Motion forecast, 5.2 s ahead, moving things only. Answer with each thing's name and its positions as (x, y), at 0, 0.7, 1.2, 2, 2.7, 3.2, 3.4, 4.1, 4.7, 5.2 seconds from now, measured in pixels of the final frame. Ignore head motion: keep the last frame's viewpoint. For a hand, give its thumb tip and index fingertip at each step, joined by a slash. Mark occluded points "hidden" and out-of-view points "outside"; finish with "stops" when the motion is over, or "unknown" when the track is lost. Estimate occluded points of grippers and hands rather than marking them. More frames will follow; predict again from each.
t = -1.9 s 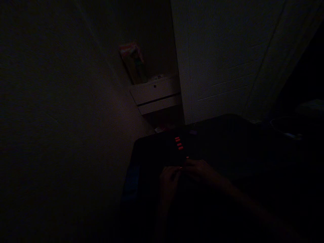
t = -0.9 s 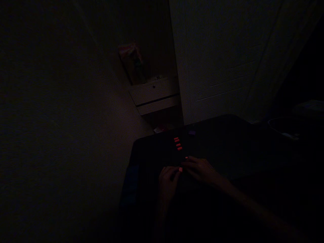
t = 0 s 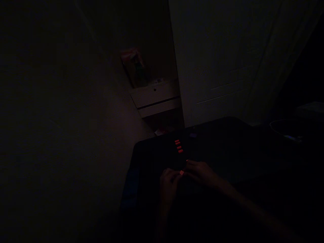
left hand: (180, 174)/(182, 175) (181, 172)/(182, 175) (181, 172)/(182, 175) (180, 173)/(181, 178) (179, 174)/(180, 172) (180, 175)/(181, 175) (179, 174)/(180, 176) (180, 176)/(177, 170) stops
right hand: (184, 172)/(182, 172) (184, 174)/(183, 173) (184, 173)/(183, 172) (182, 174)/(179, 172) (183, 176)/(179, 174) (183, 176)/(180, 177) (183, 177)/(180, 177) (182, 179)/(179, 179) (183, 179)/(178, 177) (184, 173)/(180, 173)

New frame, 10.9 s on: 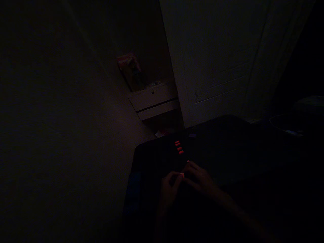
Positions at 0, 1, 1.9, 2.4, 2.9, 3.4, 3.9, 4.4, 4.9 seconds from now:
left hand: (182, 175)/(183, 177) (181, 175)/(181, 176) (180, 175)/(180, 177) (182, 177)/(182, 175) (181, 177)/(182, 175) (181, 175)/(182, 174) (180, 174)/(178, 168) (181, 175)/(182, 176) (183, 175)/(183, 176)

